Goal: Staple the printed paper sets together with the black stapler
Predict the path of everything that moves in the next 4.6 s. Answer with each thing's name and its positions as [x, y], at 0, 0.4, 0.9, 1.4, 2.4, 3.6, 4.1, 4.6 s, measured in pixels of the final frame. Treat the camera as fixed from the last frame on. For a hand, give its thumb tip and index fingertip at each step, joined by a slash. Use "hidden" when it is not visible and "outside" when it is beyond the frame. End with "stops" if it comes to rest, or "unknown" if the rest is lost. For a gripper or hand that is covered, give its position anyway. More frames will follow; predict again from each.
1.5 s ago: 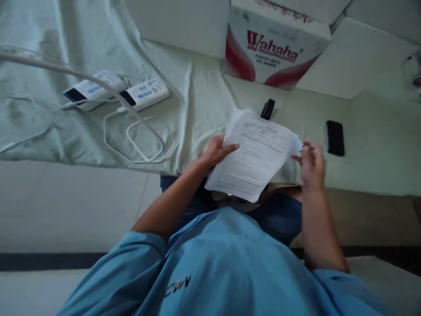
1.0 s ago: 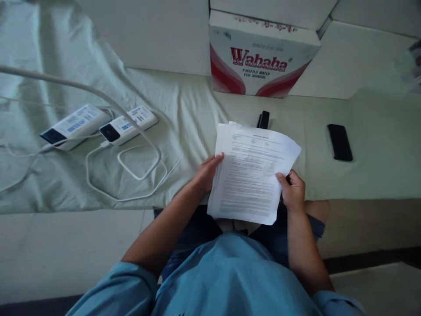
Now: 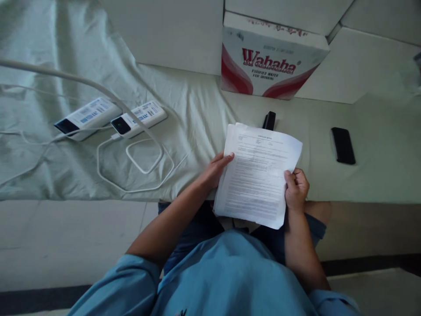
stack of printed white papers: [255, 176] [255, 175] [254, 172] [254, 174] [252, 178] [252, 180] [257, 154] [272, 157]
left hand: [236, 154]/[237, 156] [230, 149]/[236, 155] [228, 147]/[236, 156] [231, 150]/[235, 170] [231, 150]/[239, 159] [238, 156]/[242, 160] [223, 143]/[225, 140] [237, 146]/[240, 144]
right hand: [285, 171]/[286, 174] [285, 171]/[285, 174] [289, 171]/[288, 176] [290, 171]/[293, 172] [288, 170]/[289, 173] [285, 170]/[286, 173] [307, 212]/[295, 197] [291, 190]/[296, 176]

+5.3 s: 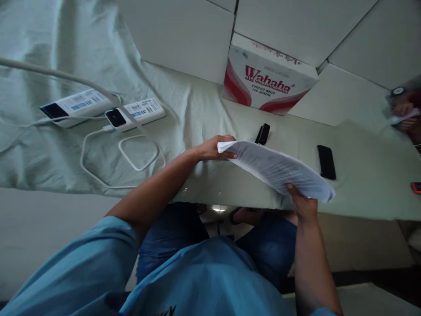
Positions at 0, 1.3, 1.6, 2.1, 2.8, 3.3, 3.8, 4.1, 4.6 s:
stack of printed white papers: [275, 170] [260, 193] [260, 190] [257, 187] [256, 188] [255, 190] [260, 180] [261, 172] [263, 172]
left hand: [237, 158]/[237, 154] [249, 153]/[250, 153] [244, 144]/[247, 147] [244, 144]/[254, 132] [243, 147]/[263, 142] [245, 148]/[263, 141] [256, 147]/[248, 151] [256, 134]/[249, 142] [255, 134]/[246, 144]
right hand: [286, 185]/[290, 180] [277, 158]/[274, 161] [277, 156]/[274, 161] [280, 155]/[277, 163] [280, 155]/[276, 161] [279, 158]/[277, 164] [289, 156]/[286, 158] [290, 154]/[293, 158] [297, 153]/[294, 155]

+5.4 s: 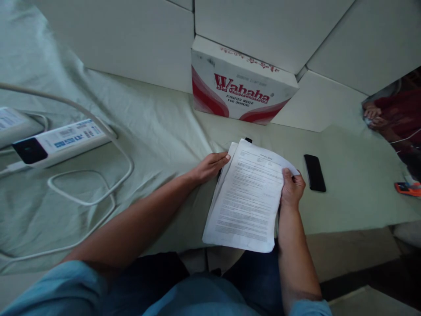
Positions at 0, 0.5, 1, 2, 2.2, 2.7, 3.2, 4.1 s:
stack of printed white papers: [248, 195] [246, 194] [246, 196] [243, 196] [240, 197] [237, 196] [236, 201] [240, 199]
left hand: [234, 156]/[224, 167] [234, 154]/[221, 165] [234, 154]/[224, 167] [234, 154]/[223, 166] [235, 155]/[224, 168] [232, 150]/[232, 159] [231, 148]/[230, 159] [231, 148]/[224, 160]
right hand: [285, 168]/[284, 169] [288, 168]/[288, 169] [285, 168]/[285, 172] [281, 168]/[283, 168] [280, 168]/[281, 170] [278, 169]/[277, 170] [274, 170]/[274, 170] [281, 167]/[282, 173]

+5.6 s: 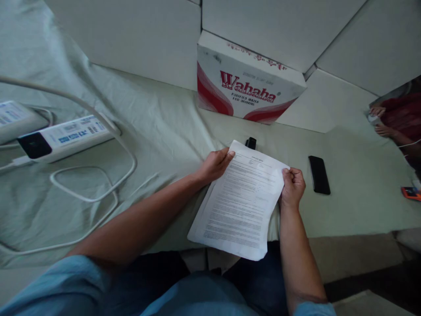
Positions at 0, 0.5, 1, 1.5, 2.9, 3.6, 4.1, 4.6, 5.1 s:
stack of printed white papers: [239, 199] [234, 199] [237, 198] [248, 195] [238, 195] [238, 197] [237, 195] stops
left hand: [236, 151]/[226, 162] [234, 147]/[226, 159] [233, 146]/[226, 158] [241, 163]/[239, 167] [223, 137]/[224, 148] [221, 142]/[225, 148] [226, 138]/[228, 155] stops
right hand: [284, 168]/[287, 173] [280, 170]/[283, 173] [284, 169]/[283, 166] [283, 170]/[284, 170] [273, 163]/[279, 165] [274, 161]/[278, 167] [274, 161]/[278, 167] [280, 160]/[284, 166] [277, 159]/[281, 166]

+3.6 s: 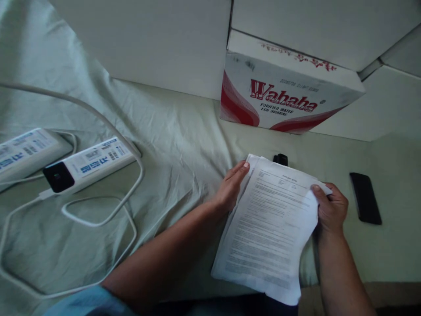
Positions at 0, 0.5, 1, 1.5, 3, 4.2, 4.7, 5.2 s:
stack of printed white papers: [268, 228] [268, 227] [270, 224] [269, 227] [265, 234] [260, 231] [264, 230] [262, 234]
black stapler: [281, 160] [281, 160] [281, 160] [281, 160] [281, 160] [264, 150] [262, 152] [260, 158]
left hand: [250, 163]/[252, 167] [259, 164]/[257, 179] [258, 163]/[254, 179] [261, 165]/[255, 180] [268, 174]/[257, 187] [250, 165]/[252, 173] [249, 167]/[252, 171] [254, 171]/[253, 170]
right hand: [312, 185]/[314, 189] [311, 184]/[314, 188] [322, 184]/[323, 189] [318, 184]/[319, 189] [300, 189]/[292, 184] [261, 136]/[262, 135] [257, 137]/[263, 138] [252, 135]/[255, 131]

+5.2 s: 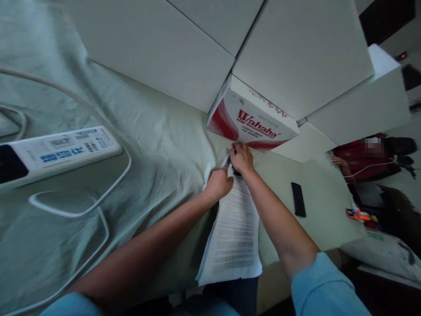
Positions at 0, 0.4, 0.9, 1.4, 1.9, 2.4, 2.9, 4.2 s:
stack of printed white papers: [234, 230] [207, 242] [233, 196] [240, 191] [240, 197] [237, 197] stops
black stapler: [237, 167] [240, 155] [240, 155] [240, 155] [240, 155] hidden hidden hidden
left hand: [230, 177]/[229, 176] [241, 190]/[238, 189] [231, 153]/[226, 153] [228, 153]/[224, 158] [228, 157]/[228, 159] unknown
right hand: [231, 148]/[233, 145] [253, 135]/[248, 140] [257, 178]/[260, 178] [269, 178]/[269, 182] [269, 179]/[268, 181] [266, 179]/[264, 181] [264, 178]/[262, 181] [262, 179]/[260, 180]

